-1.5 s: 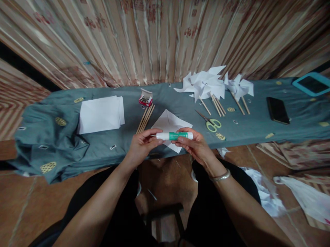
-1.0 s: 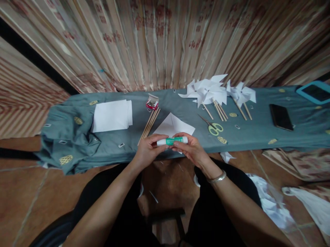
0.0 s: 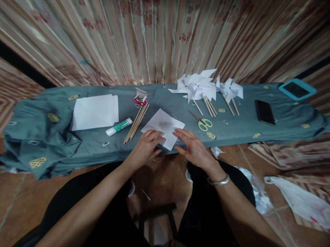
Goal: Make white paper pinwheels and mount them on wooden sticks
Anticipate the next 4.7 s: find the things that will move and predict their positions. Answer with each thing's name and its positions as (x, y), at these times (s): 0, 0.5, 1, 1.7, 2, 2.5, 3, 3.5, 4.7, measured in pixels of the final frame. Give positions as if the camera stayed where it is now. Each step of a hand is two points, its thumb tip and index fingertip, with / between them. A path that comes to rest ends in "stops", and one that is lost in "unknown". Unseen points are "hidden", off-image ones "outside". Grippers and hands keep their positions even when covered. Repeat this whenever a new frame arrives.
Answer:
left hand: (160, 149)/(166, 141) (162, 142)/(164, 141) (161, 135)/(163, 136) (162, 134)/(162, 132) (162, 134)/(163, 132) (162, 134)/(163, 132) (162, 134)/(163, 133) (162, 134)/(163, 133) (160, 137)/(162, 131)
right hand: (177, 146)/(171, 134) (170, 151)/(169, 138) (166, 134)/(166, 135) (167, 134)/(166, 134) (167, 134)/(167, 134) (167, 133)/(166, 134) (169, 133)/(164, 129) (168, 135)/(163, 130) (181, 124)/(180, 120)

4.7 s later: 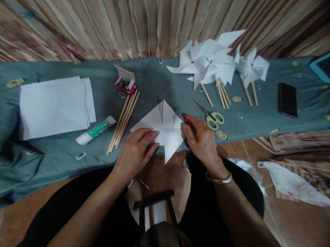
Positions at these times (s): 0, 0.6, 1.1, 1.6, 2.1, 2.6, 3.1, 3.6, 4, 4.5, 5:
left hand: (156, 144)/(158, 134) (173, 156)/(174, 153) (162, 152)/(165, 148) (162, 153)/(166, 146) (161, 155)/(168, 147) stops
right hand: (185, 125)/(183, 116) (189, 136)/(188, 135) (186, 147)/(177, 140) (174, 141)/(170, 138) (170, 140)/(168, 136) (170, 141)/(164, 139) (169, 141)/(164, 140) (168, 141)/(161, 141) (168, 140)/(161, 138) (167, 140)/(162, 136) (168, 139)/(162, 134)

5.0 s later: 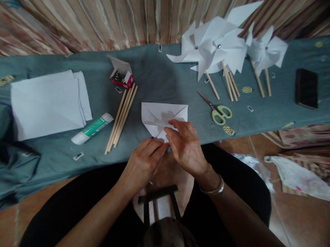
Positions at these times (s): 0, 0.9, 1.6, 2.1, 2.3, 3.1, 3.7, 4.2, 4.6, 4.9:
left hand: (164, 153)/(169, 146) (163, 151)/(168, 146) (154, 147)/(162, 142) (158, 142)/(160, 135) (167, 152)/(170, 145) (161, 156)/(164, 153) (161, 156)/(166, 151) (161, 157)/(166, 149) stops
right hand: (169, 136)/(163, 131) (176, 137)/(165, 126) (191, 114)/(186, 107) (188, 133)/(184, 133) (187, 133)/(184, 135) (178, 151)/(172, 148) (170, 142)/(166, 141) (170, 139)/(167, 138) stops

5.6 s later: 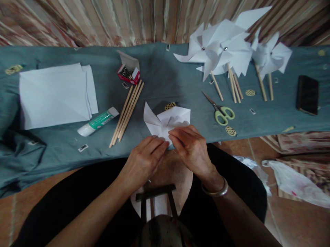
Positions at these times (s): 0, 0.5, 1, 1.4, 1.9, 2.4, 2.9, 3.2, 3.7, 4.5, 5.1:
right hand: (172, 136)/(168, 137) (172, 135)/(167, 136) (173, 135)/(167, 136) (172, 135)/(168, 136) (173, 136)/(168, 136) (173, 136)/(169, 136) (173, 135)/(168, 134) (173, 136)/(167, 132) (171, 139)/(165, 131) (170, 140)/(164, 130) (190, 130)/(179, 114)

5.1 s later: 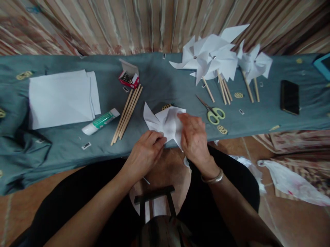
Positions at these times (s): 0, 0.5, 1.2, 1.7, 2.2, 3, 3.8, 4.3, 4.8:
left hand: (162, 145)/(168, 142) (159, 144)/(165, 140) (153, 137)/(156, 128) (157, 134)/(159, 125) (154, 132)/(156, 121) (167, 145)/(163, 127) (165, 147)/(173, 141) (164, 146)/(168, 141) (162, 149)/(166, 143)
right hand: (184, 128)/(175, 115) (186, 114)/(183, 106) (188, 124)/(186, 117) (178, 134)/(168, 124) (173, 135)/(165, 130) (190, 126)/(185, 118) (190, 128)/(188, 121) (193, 127)/(187, 123) (191, 130)/(184, 125)

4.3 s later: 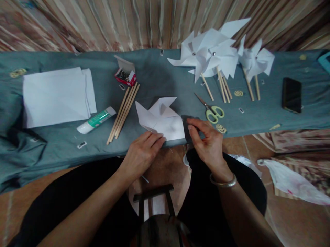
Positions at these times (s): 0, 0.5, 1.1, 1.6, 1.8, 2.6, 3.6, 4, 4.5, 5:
slit white paper pinwheel sheet: (161, 119) (160, 119) (159, 120) (160, 120) (160, 120) (163, 124) (160, 123) (159, 123) stops
left hand: (161, 145)/(165, 140) (159, 148)/(163, 142) (152, 149)/(156, 145) (161, 144)/(163, 139) (162, 143)/(163, 139) (157, 147)/(159, 143) (155, 144)/(159, 141) (155, 145)/(158, 141) (139, 144)/(145, 140) (142, 129)/(147, 124)
right hand: (191, 126)/(185, 121) (188, 129)/(181, 124) (183, 132)/(176, 127) (190, 129)/(182, 124) (192, 129)/(183, 124) (191, 138)/(175, 133) (181, 133)/(175, 132) (171, 131)/(169, 131) (166, 128)/(164, 129) (164, 128)/(163, 128)

